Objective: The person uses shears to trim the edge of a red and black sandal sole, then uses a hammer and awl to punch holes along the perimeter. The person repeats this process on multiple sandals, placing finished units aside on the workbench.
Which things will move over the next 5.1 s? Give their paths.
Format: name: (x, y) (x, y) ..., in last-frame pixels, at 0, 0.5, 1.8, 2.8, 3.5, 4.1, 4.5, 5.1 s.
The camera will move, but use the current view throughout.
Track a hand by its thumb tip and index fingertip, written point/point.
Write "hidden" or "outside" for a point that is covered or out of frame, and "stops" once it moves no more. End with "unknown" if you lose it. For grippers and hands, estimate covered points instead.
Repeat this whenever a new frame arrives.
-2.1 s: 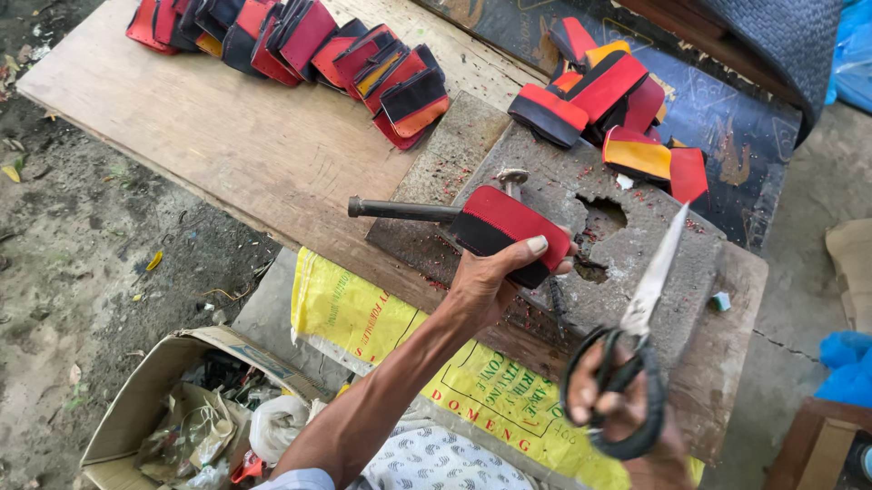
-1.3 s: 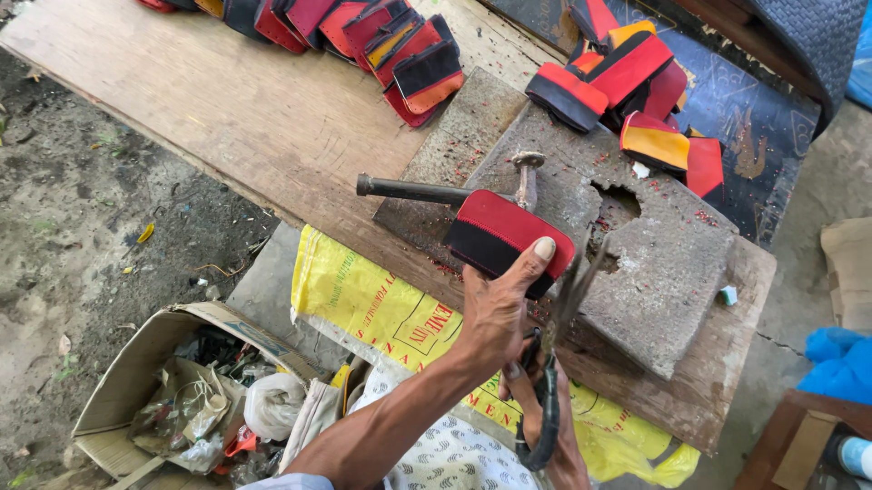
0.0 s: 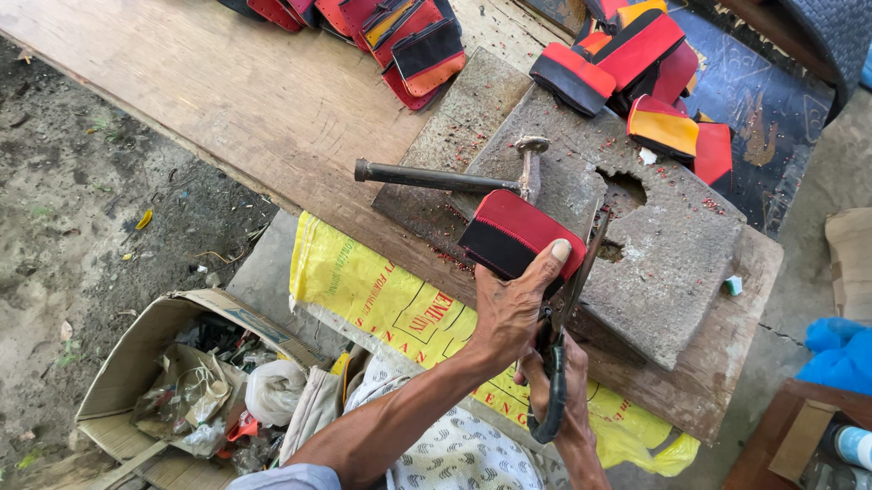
red and black leather sandal piece: (522, 241) (524, 242) (528, 234) (538, 233) (540, 232) (542, 234) (545, 238) (536, 237)
black-handled shears: (559, 324) (560, 323) (571, 332) (574, 337) (576, 346) (572, 347) (570, 350) (564, 351)
left hand: (562, 250)/(561, 256) (565, 252)/(563, 255) (572, 251)/(556, 251) (573, 262)/(559, 247) (566, 272)/(562, 242) (559, 275)/(560, 251) (559, 275)/(561, 256) (548, 235)/(556, 231)
right hand: (527, 350)/(530, 352) (526, 348)/(530, 348) (541, 362)/(541, 366) (550, 366)/(547, 363) (557, 383)/(553, 378) (551, 380)/(553, 386) (547, 378)/(548, 386) (538, 376)/(541, 386)

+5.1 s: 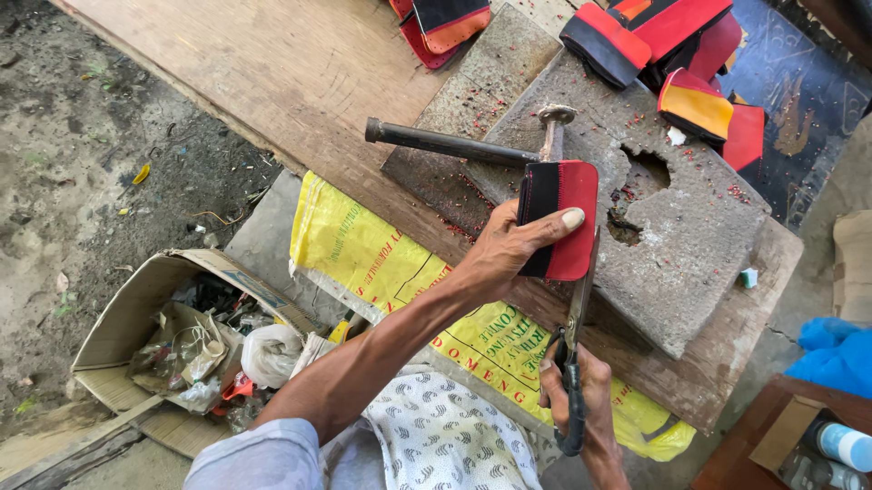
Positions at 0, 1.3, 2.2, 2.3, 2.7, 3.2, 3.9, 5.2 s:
red and black leather sandal piece: (557, 219) (565, 234) (565, 238) (573, 251) (569, 250) (571, 250) (574, 243) (605, 201)
black-handled shears: (572, 338) (574, 335) (572, 326) (581, 329) (579, 328) (581, 327) (577, 322) (600, 259)
left hand: (572, 217)/(579, 214) (580, 239)/(585, 230) (575, 238)/(582, 225) (584, 241)/(588, 245) (583, 242)/(584, 249) (587, 242)/(589, 247) (583, 243)/(574, 235) (623, 209)/(620, 214)
right hand: (543, 361)/(546, 371) (546, 358)/(548, 366) (538, 347)/(543, 363) (541, 344)/(547, 354) (547, 343)/(548, 348) (550, 351)/(549, 354) (541, 342)/(542, 353) (636, 319)/(654, 280)

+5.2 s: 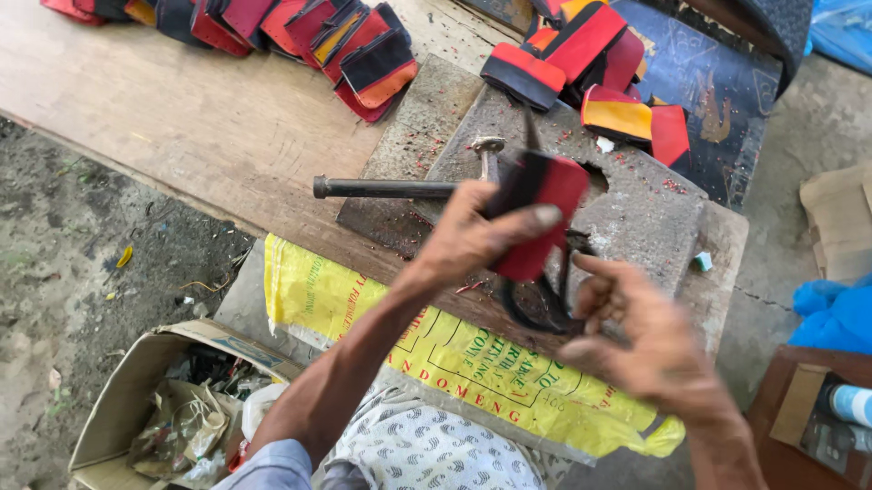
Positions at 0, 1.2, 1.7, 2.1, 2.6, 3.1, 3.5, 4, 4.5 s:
red and black leather sandal piece: (537, 212) (500, 215) (505, 243) (513, 247) (518, 250) (519, 251) (520, 256) (518, 253) (530, 280)
black-handled shears: (542, 265) (536, 361) (532, 324) (536, 323) (539, 323) (538, 324) (537, 326) (536, 327) (546, 340)
left hand: (551, 218)/(555, 223) (512, 214)/(514, 214) (520, 254)/(523, 239) (526, 253)/(527, 235) (534, 256)/(533, 233) (535, 256)/(534, 230) (537, 260)/(535, 241) (510, 233)/(524, 225) (540, 269)/(542, 260)
right hand: (586, 317)/(600, 278) (510, 403)/(507, 403) (503, 349)/(504, 353) (514, 346)/(512, 361) (518, 343)/(517, 363) (524, 347)/(518, 364) (521, 345)/(520, 376) (517, 346)/(516, 362) (517, 350)/(516, 357)

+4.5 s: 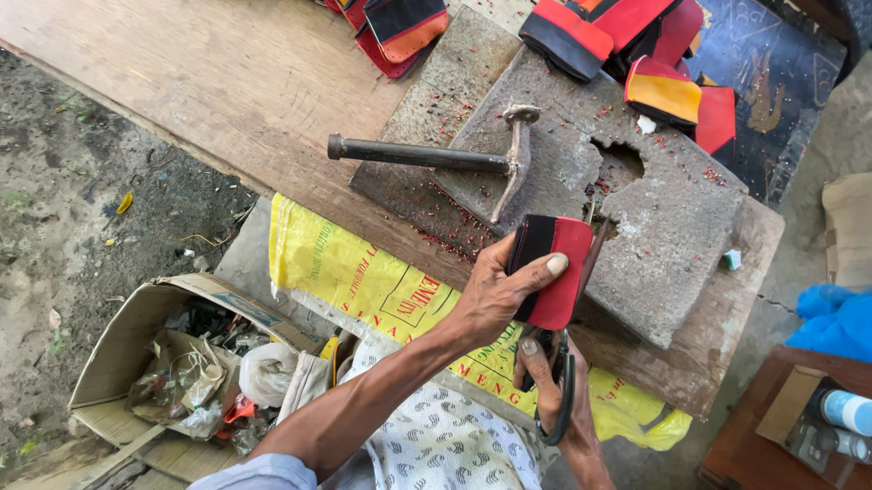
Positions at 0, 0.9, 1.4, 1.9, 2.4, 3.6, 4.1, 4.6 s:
red and black leather sandal piece: (549, 269) (544, 272) (544, 273) (547, 292) (540, 292) (529, 295) (522, 290) (516, 286)
black-handled shears: (560, 333) (560, 332) (558, 332) (565, 338) (569, 335) (575, 349) stops
left hand: (561, 259)/(563, 249) (555, 262)/(556, 253) (547, 257)/(559, 246) (547, 266)/(555, 274) (543, 267)/(554, 271) (546, 273)/(554, 281) (539, 271)/(547, 276) (539, 272)/(544, 277)
right hand: (528, 341)/(525, 347) (539, 344)/(528, 354) (535, 342)/(527, 362) (534, 341)/(531, 353) (546, 359)/(538, 363) (558, 381)/(554, 384) stops

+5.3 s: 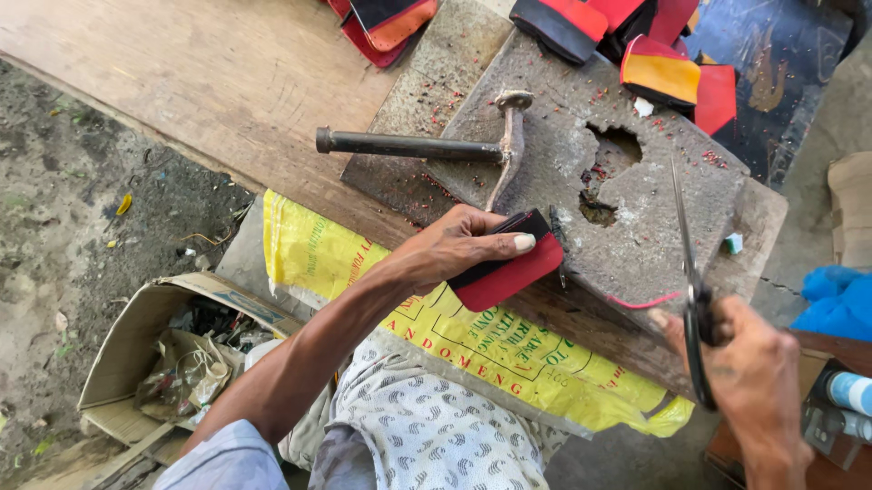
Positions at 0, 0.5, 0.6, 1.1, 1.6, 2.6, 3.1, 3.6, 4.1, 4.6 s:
red and black leather sandal piece: (507, 263) (566, 195) (583, 170) (551, 164) (554, 168) (554, 168) (525, 163) (504, 163) (485, 179) (485, 179)
black-handled shears: (695, 286) (658, 247) stops
metal hammer with dark handle: (433, 148) (433, 148) (433, 148) (433, 148) (456, 140) (504, 118) (457, 149) (431, 155) (394, 98) (386, 144)
thin metal punch awl: (559, 248) (559, 248) (559, 248) (585, 253) (783, 174) (759, 110) (599, 178) (529, 183) (466, 188) (462, 188)
left hand: (526, 248)/(534, 256) (550, 215)/(559, 188) (546, 205)/(572, 181) (542, 195)/(555, 135) (486, 145)/(464, 133) (526, 142)/(502, 119) (495, 163)/(479, 127) (480, 176)/(449, 141) (446, 91)/(428, 97) (437, 147)/(406, 139)
right hand: (666, 322)/(698, 322) (658, 294)/(692, 263) (660, 270)/(686, 251) (580, 288)/(592, 262) (725, 177)/(741, 172) (703, 120)/(709, 116) (579, 173)/(582, 169) (548, 163)/(550, 161) (489, 169)/(500, 171) (501, 160)/(507, 166)

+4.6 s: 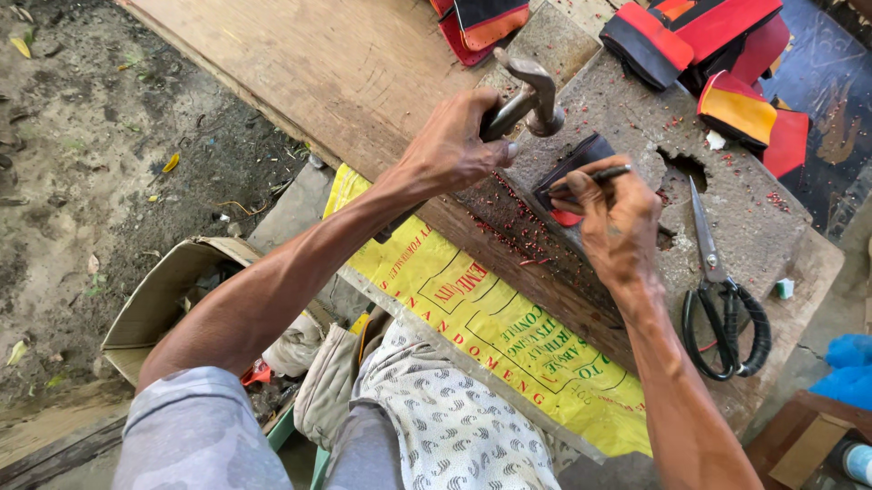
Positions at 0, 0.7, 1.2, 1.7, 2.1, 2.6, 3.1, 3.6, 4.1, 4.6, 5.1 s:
metal hammer with dark handle: (488, 136) (509, 95) (537, 99) (585, 91) (582, 122) (558, 136) (553, 115) (590, 83) (667, 31) (565, 120) (577, 123)
thin metal punch awl: (591, 178) (583, 178) (575, 179) (570, 181) (570, 179) (564, 183) (580, 183) (579, 186) (576, 183) (583, 192) (578, 192)
left hand: (517, 149)/(488, 137) (542, 116)/(513, 102) (576, 122)/(550, 111) (611, 121)/(581, 110) (612, 131)/(581, 124) (575, 157)/(557, 154) (577, 139)/(540, 125) (613, 108)/(585, 98) (668, 69)/(649, 49) (589, 136)/(556, 125) (605, 142)/(567, 128)
right hand: (578, 170)/(579, 177) (563, 168)/(567, 176) (553, 177)/(552, 184) (549, 179)/(555, 186) (546, 178)/(554, 186) (545, 184)/(552, 184) (561, 178)/(565, 187) (558, 184)/(559, 191) (552, 180)/(560, 188) (564, 183)/(569, 189) (556, 192)/(564, 199)

